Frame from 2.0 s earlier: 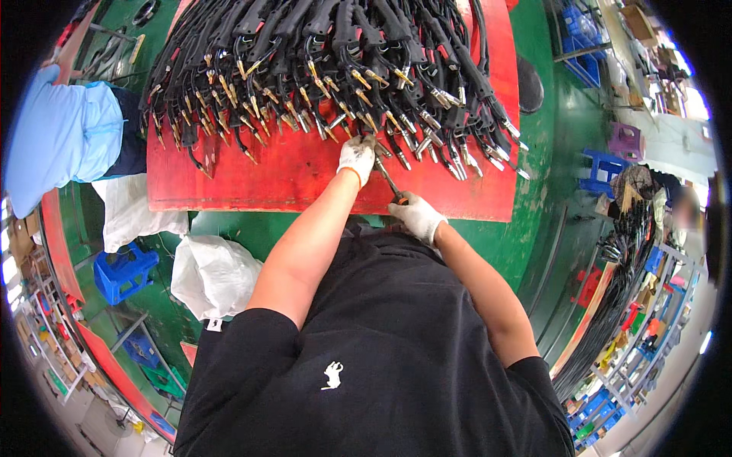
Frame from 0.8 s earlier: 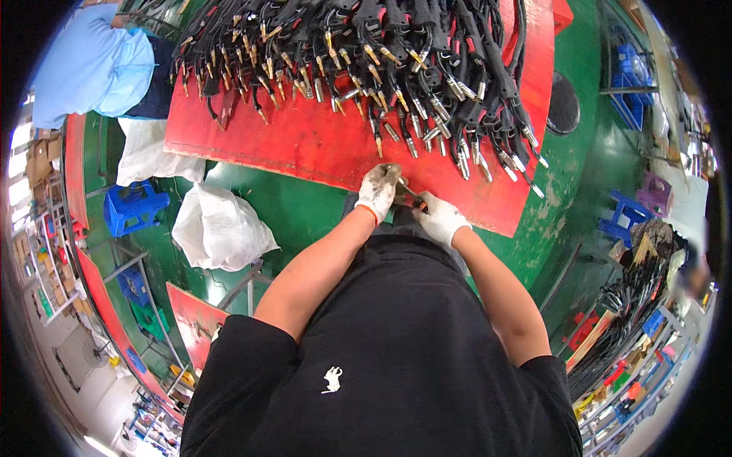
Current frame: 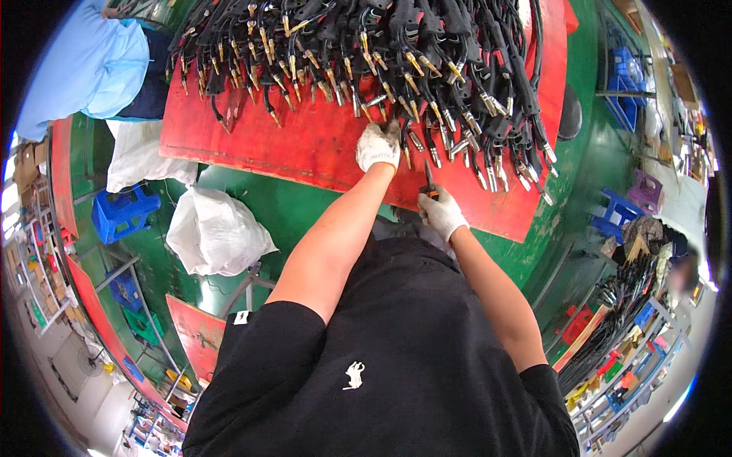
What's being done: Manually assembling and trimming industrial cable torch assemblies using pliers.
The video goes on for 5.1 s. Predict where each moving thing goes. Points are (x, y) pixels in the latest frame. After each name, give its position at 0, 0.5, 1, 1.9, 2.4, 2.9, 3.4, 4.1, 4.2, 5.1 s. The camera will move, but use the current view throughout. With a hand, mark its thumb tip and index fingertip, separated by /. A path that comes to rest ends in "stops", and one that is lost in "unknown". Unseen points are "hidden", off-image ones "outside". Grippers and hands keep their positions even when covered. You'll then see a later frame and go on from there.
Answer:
orange-handled pliers: (430, 186) (420, 176) (416, 169) (415, 170) (423, 171) (451, 203) (381, 177) (376, 154) (375, 144) (372, 140)
silver torch nozzle: hidden hidden hidden hidden (418, 143) (448, 163) hidden hidden hidden hidden
left hand: (398, 124)/(384, 132) (398, 124)/(385, 130) (396, 125)/(391, 134) (400, 117)/(407, 126) (407, 115)/(412, 123) (390, 124)/(395, 138) (340, 123)/(344, 128) stops
right hand: (422, 197)/(424, 195) (414, 191)/(418, 189) (409, 181)/(413, 182) (409, 179)/(415, 178) (415, 181)/(420, 178) (439, 214)/(443, 212) (376, 192)/(379, 187) (369, 165)/(378, 161) (369, 156)/(379, 153) (367, 150)/(379, 148)

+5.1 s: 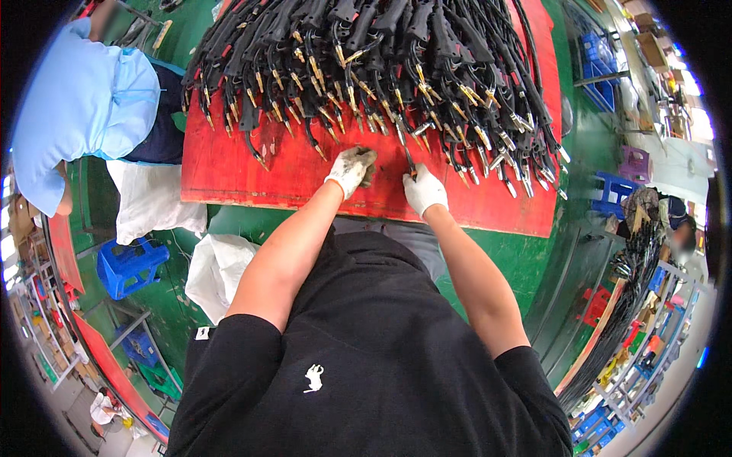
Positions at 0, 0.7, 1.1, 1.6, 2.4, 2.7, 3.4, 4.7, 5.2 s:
orange-handled pliers: (412, 167) (418, 167) (412, 169) (439, 226) (415, 167) (419, 162) (440, 203) hidden (480, 356)
long thin wire: hidden hidden hidden hidden hidden hidden (436, 164) (494, 314) (466, 285)
silver torch nozzle: hidden hidden (406, 139) (432, 188) hidden hidden hidden hidden hidden
left hand: (377, 153)/(377, 155) (398, 130)/(400, 137) (399, 130)/(401, 135) (394, 128)/(402, 139) (360, 153)/(361, 161) (361, 156)/(363, 164) (362, 155)/(363, 161) (306, 255)/(305, 253) (437, 199)/(437, 187)
right hand: (410, 176)/(418, 174) (410, 175)/(409, 173) (411, 179)/(417, 177) (430, 235)/(431, 234) (416, 156)/(409, 162) (418, 150)/(414, 155) (433, 202)/(434, 208) (496, 331)/(500, 335) (477, 354)/(477, 357)

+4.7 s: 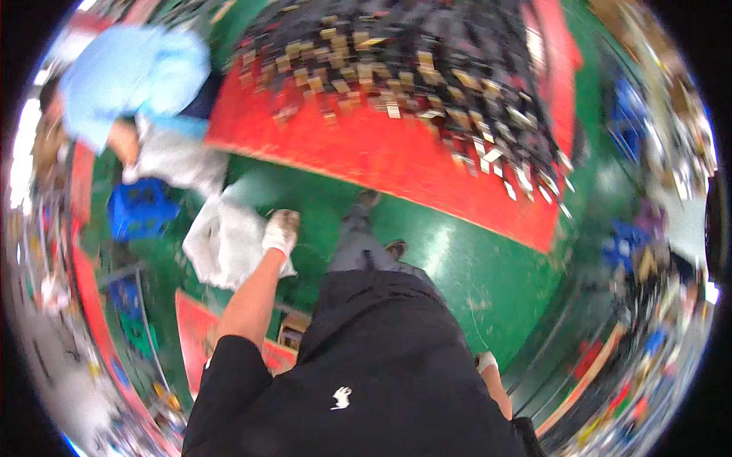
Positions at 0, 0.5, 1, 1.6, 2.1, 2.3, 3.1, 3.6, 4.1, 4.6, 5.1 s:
orange-handled pliers: hidden (456, 374) (480, 314) (508, 316) (497, 324) (499, 319) (513, 304) (524, 354) (514, 318) (508, 326) (505, 337)
long thin wire: (479, 331) (453, 289) (429, 229) (462, 275) (441, 248) (430, 229) (502, 266) (562, 349) (556, 325) (527, 322) (460, 330)
left hand: (297, 220)/(297, 220) (435, 188)/(437, 177) (460, 282)/(453, 280) (440, 239)/(433, 229) (478, 312)/(470, 312) (474, 318)/(460, 314) (477, 308)/(467, 308) (438, 193)/(422, 189) (475, 289)/(463, 277) (483, 295)/(481, 293) (487, 317)/(492, 305)
right hand: (478, 350)/(481, 355) (454, 372)/(453, 375) (479, 315)/(477, 317) (512, 310)/(507, 315) (505, 318)/(499, 316) (506, 317)/(501, 318) (520, 304)/(515, 305) (533, 345)/(528, 345) (525, 315)/(520, 318) (524, 325)/(520, 318) (510, 329)/(505, 329)

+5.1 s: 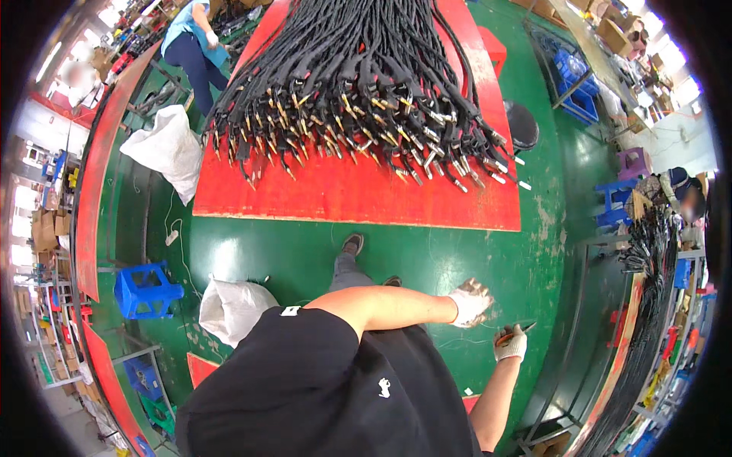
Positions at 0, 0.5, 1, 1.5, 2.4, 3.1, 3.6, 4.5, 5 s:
orange-handled pliers: (517, 332) (528, 328) (392, 216) (358, 183) (359, 207) (354, 217) (383, 216) (384, 173) (373, 173)
silver torch nozzle: hidden hidden hidden (346, 161) (348, 189) hidden hidden hidden hidden
left hand: (483, 315)/(485, 302) (366, 241)/(364, 246) (333, 219)/(335, 222) (319, 203)/(323, 209) (342, 169)/(345, 179) (336, 174)/(338, 177) (344, 164)/(342, 169) (360, 154)/(363, 159) (353, 152)/(358, 164)
right hand: (520, 324)/(514, 325) (527, 321)/(537, 322) (387, 220)/(392, 221) (357, 191)/(364, 193) (357, 215)/(360, 220) (355, 225)/(362, 221) (376, 222)/(383, 223) (383, 178)/(393, 172) (369, 177)/(375, 178)

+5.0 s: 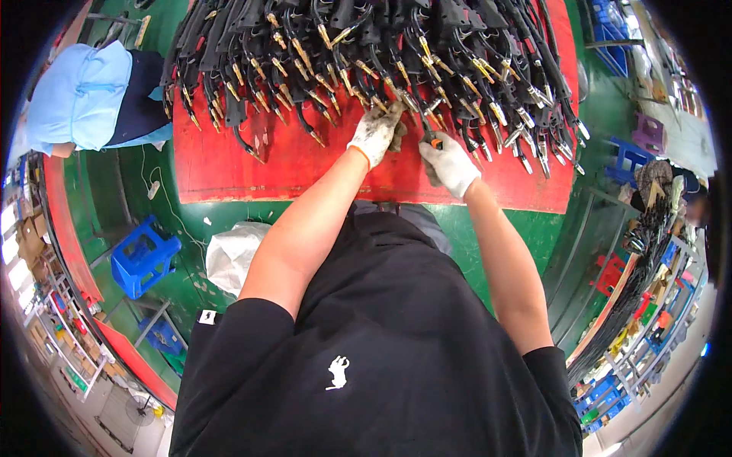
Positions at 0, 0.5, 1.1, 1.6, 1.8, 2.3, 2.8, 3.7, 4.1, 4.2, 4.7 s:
orange-handled pliers: (430, 135) (436, 144) (444, 133) (449, 150) (466, 192) (419, 189) (411, 148) (421, 169) (415, 143) (403, 138) (401, 137)
silver torch nozzle: hidden hidden (421, 108) (430, 120) (451, 160) (409, 169) hidden hidden hidden hidden hidden
handful of silver torch nozzles: hidden hidden hidden hidden hidden hidden (363, 148) (376, 137) (383, 133) (364, 133) (351, 153)
left hand: (403, 104)/(406, 117) (409, 98)/(415, 113) (401, 95)/(401, 105) (401, 87)/(412, 98) (403, 102)/(406, 107) (382, 126)/(388, 142) (362, 127)/(367, 132) (377, 106)/(367, 104) (389, 130)/(371, 124) (379, 131)/(363, 128) (360, 136)/(359, 137)
right hand: (427, 143)/(430, 141) (433, 152)/(437, 155) (438, 145)/(446, 150) (452, 165)/(456, 170) (460, 201)/(460, 204) (419, 203)/(418, 195) (404, 157)/(401, 155) (412, 176)/(412, 174) (405, 147)/(403, 148) (398, 143)/(397, 143) (390, 138)/(389, 138)

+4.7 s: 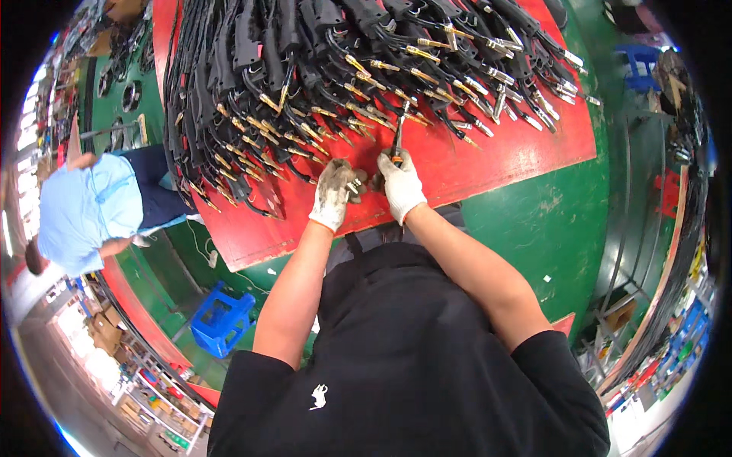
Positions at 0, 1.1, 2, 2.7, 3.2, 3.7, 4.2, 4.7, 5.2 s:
orange-handled pliers: (396, 150) (377, 166) (380, 154) (403, 151) (418, 158) (411, 158) (389, 151) (381, 150) (381, 147)
handful of silver torch nozzles: (352, 186) hidden hidden (280, 249) (319, 329) hidden hidden hidden hidden
left hand: (352, 168)/(355, 167) (415, 119)/(408, 113) (420, 108)/(417, 116) (283, 225)/(290, 221) (308, 319)/(314, 317) (240, 286)/(232, 280) (409, 118)/(412, 112) (401, 103)/(394, 99) (406, 102)/(393, 96)
right hand: (385, 156)/(385, 155) (374, 172)/(385, 163) (371, 159)/(378, 153) (390, 160)/(393, 161) (407, 150)/(414, 160) (400, 156)/(409, 164) (384, 161)/(390, 155) (378, 161)/(383, 158) (377, 162)/(380, 159)

